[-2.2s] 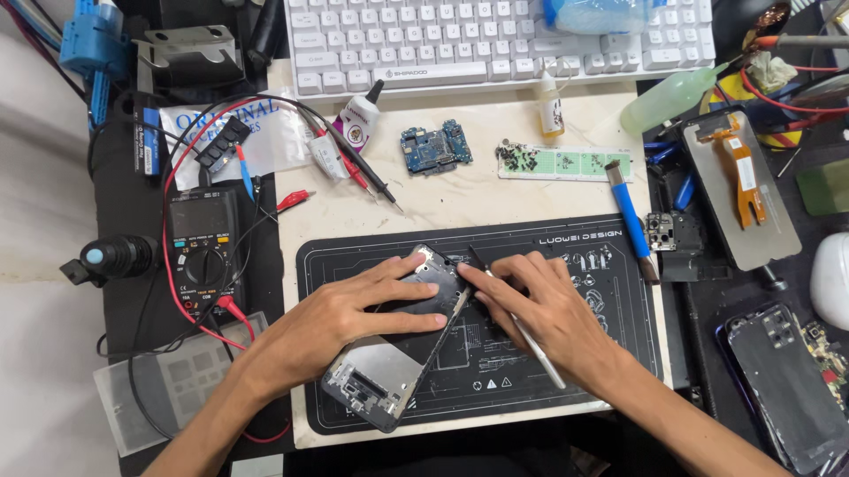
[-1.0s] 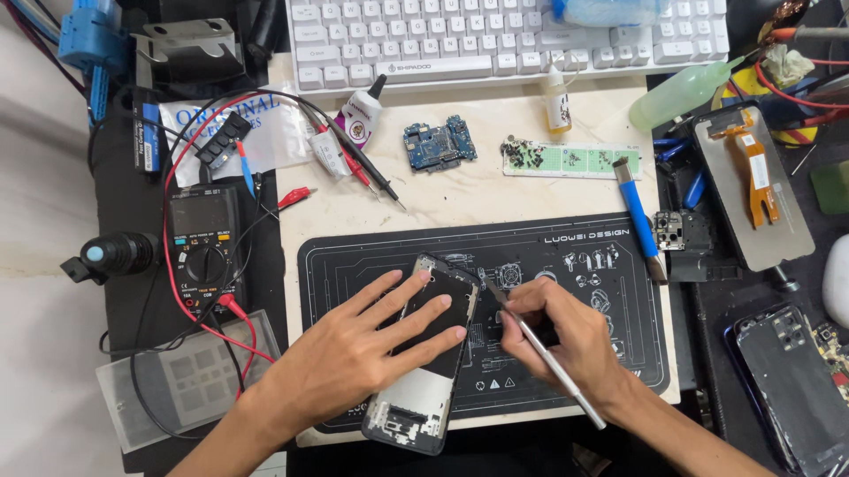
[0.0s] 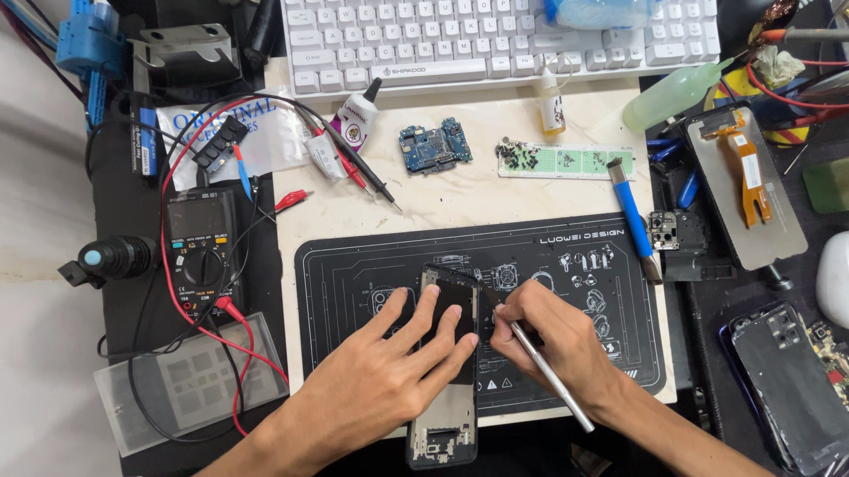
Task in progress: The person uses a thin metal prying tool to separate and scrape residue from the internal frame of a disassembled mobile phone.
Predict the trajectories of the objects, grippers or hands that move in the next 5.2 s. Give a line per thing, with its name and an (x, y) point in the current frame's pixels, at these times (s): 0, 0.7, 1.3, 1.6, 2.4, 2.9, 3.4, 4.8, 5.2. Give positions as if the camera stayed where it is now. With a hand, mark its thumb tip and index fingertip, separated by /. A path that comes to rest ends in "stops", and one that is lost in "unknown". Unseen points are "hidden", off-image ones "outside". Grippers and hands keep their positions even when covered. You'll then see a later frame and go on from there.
disassembled phone frame: (446, 368) (429, 357) (400, 343) (402, 332) (406, 335) (408, 329) (396, 321) stops
thin metal prying tool: (539, 360) (548, 350) (548, 338) (535, 354) (528, 354) (529, 349) (526, 343) (525, 338) (524, 336)
left hand: (427, 379)/(467, 331) (409, 357)/(463, 327) (366, 331)/(440, 324) (373, 320)/(424, 307) (447, 354)/(409, 250) (443, 350)/(410, 242) (429, 346)/(408, 233) (425, 347)/(409, 234) (428, 341)/(408, 226)

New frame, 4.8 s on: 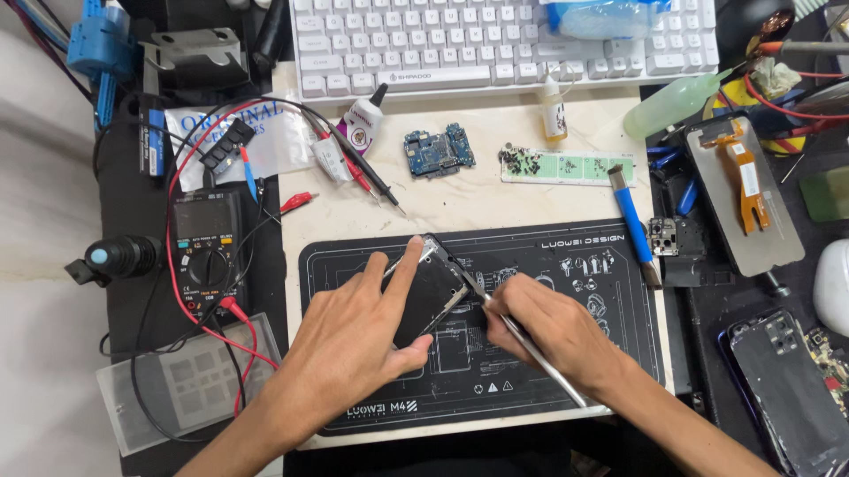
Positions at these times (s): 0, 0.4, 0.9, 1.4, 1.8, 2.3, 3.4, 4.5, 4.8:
disassembled phone frame: (398, 322) (395, 319) (395, 324) (450, 364) stops
thin metal prying tool: (525, 339) (524, 337) (523, 332) (562, 375) (557, 369) stops
left hand: (425, 348)/(409, 235) (428, 342)/(409, 228) (422, 349)/(409, 232) (474, 395)/(463, 283) stops
right hand: (484, 324)/(498, 310) (482, 323)/(497, 310) (483, 311)/(495, 297) (521, 348)/(538, 338) (518, 348)/(533, 335) (513, 349)/(526, 332) stops

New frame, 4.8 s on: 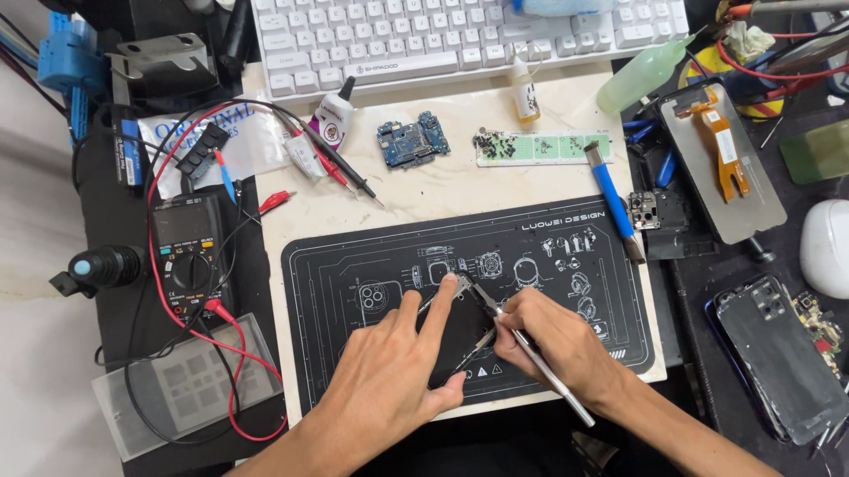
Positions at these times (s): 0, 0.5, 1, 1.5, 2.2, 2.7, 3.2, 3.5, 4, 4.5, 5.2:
disassembled phone frame: (431, 355) (429, 355) (429, 355) (429, 355) (426, 353) (425, 353) (425, 353) (425, 353) (423, 354) (453, 332) (462, 332)
thin metal prying tool: (532, 352) (532, 352) (531, 353) (530, 351) (530, 348) (529, 345) (528, 343) (523, 338) (553, 328) (551, 269) (540, 279)
left hand: (459, 384)/(446, 271) (457, 385)/(445, 274) (457, 383)/(445, 272) (459, 384)/(446, 270) (453, 382)/(442, 275) (452, 382)/(442, 272) (452, 383)/(444, 273) (451, 382)/(443, 274) (449, 382)/(441, 273) (468, 360)/(478, 257) (453, 341)/(486, 256)
right hand: (495, 335)/(506, 320) (494, 333)/(506, 320) (492, 335)/(505, 320) (491, 330)/(504, 314) (489, 328)/(503, 317) (488, 327)/(500, 312) (485, 324)/(499, 312) (486, 322)/(494, 305) (506, 292)/(502, 273) (509, 256)/(510, 238) (523, 274)/(527, 251)

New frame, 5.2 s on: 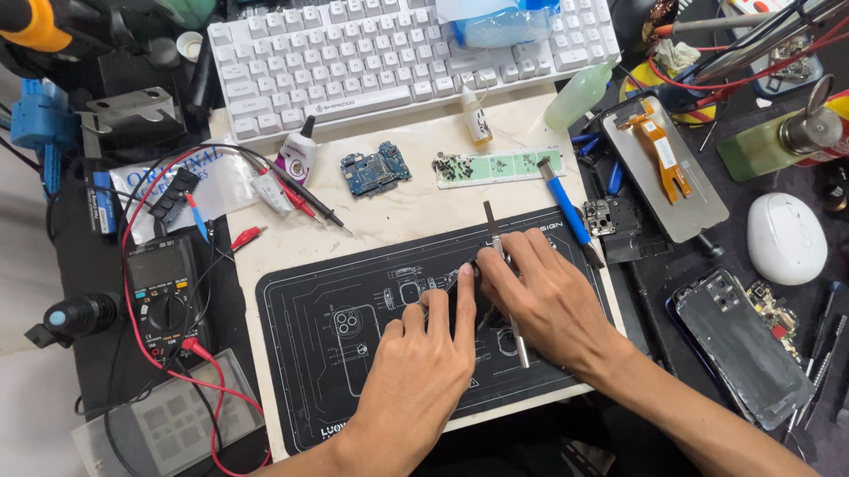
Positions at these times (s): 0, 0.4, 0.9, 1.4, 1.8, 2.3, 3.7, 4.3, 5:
disassembled phone frame: (438, 343) (430, 338) (427, 332) (429, 333) (428, 333) (428, 335) (407, 322) (427, 337) (425, 337)
thin metal prying tool: (507, 285) (520, 272) (545, 315) (524, 327) (518, 328) (512, 331) (528, 302) (518, 332) (513, 322)
left hand: (430, 353)/(454, 268) (462, 362)/(444, 264) (463, 360)/(438, 257) (462, 360)/(439, 257) (465, 359)/(439, 254) (465, 358)/(440, 257) (434, 358)/(438, 248) (462, 360)/(435, 259) (463, 363)/(436, 259)
right hand: (491, 282)/(491, 260) (493, 262)/(499, 249) (508, 291)/(512, 276) (491, 307)/(504, 295) (486, 307)/(500, 294) (481, 310)/(494, 294) (494, 299)/(499, 283) (485, 316)/(496, 302) (489, 316)/(492, 297)

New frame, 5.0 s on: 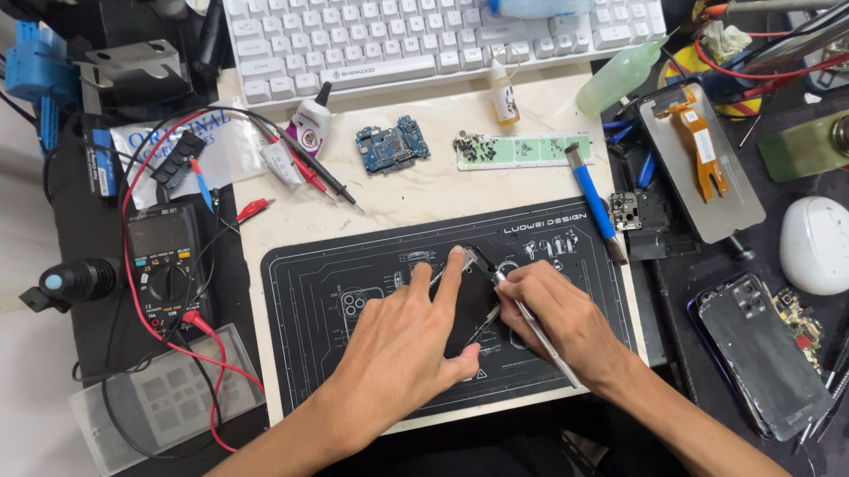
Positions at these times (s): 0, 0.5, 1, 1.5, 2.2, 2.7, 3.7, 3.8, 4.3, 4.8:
disassembled phone frame: (436, 327) (439, 329) (439, 328) (438, 327) (416, 315) (443, 339) (457, 345) (459, 346) (426, 327) (425, 332)
thin metal prying tool: (528, 318) (537, 326) (533, 329) (529, 324) (565, 285) (566, 304) (592, 293) (598, 292) (592, 292) (570, 317)
left hand: (474, 357)/(452, 248) (474, 357)/(452, 250) (473, 356)/(450, 250) (473, 357)/(451, 248) (446, 356)/(459, 246) (458, 384)/(477, 277) (475, 391)/(487, 281) (479, 393)/(493, 283) (446, 374)/(464, 277) (454, 377)/(467, 286)
right hand: (503, 310)/(508, 291) (504, 312)/(514, 294) (499, 315)/(510, 299) (498, 310)/(509, 294) (525, 268)/(517, 250) (512, 284)/(509, 273) (537, 292)/(533, 304) (534, 291)/(533, 306) (538, 254)/(562, 262) (532, 297)/(532, 281)

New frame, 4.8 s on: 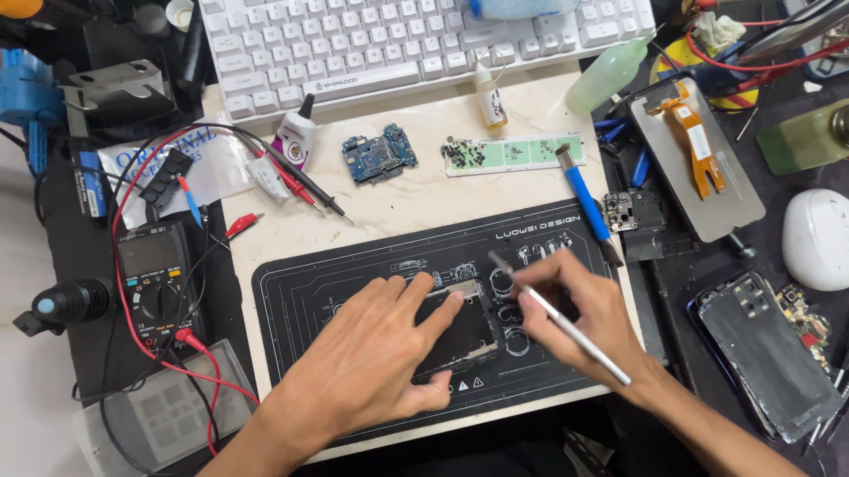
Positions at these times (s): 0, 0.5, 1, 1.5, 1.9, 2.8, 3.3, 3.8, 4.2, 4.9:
disassembled phone frame: (413, 342) (429, 351) (429, 354) (428, 352) (428, 353) (422, 348) (403, 327) (406, 306) (420, 327) (420, 342)
thin metal prying tool: (561, 319) (550, 357) (547, 359) (550, 357) (551, 359) (552, 329) (567, 335) (572, 353) (556, 364) (559, 385)
left hand: (444, 386)/(454, 293) (457, 389)/(455, 299) (459, 390)/(455, 302) (461, 388)/(453, 297) (461, 387)/(451, 299) (458, 388)/(453, 298) (408, 374)/(446, 288) (425, 339)/(459, 281) (449, 353)/(472, 299) (448, 355)/(470, 302)
right hand: (522, 301)/(523, 284) (511, 324)/(524, 313) (506, 334)/(518, 322) (512, 328)/(520, 319) (508, 329)/(519, 320) (518, 305)/(526, 297) (538, 320)/(538, 299) (531, 325)/(542, 311) (514, 335)/(529, 324) (521, 354)/(534, 345)

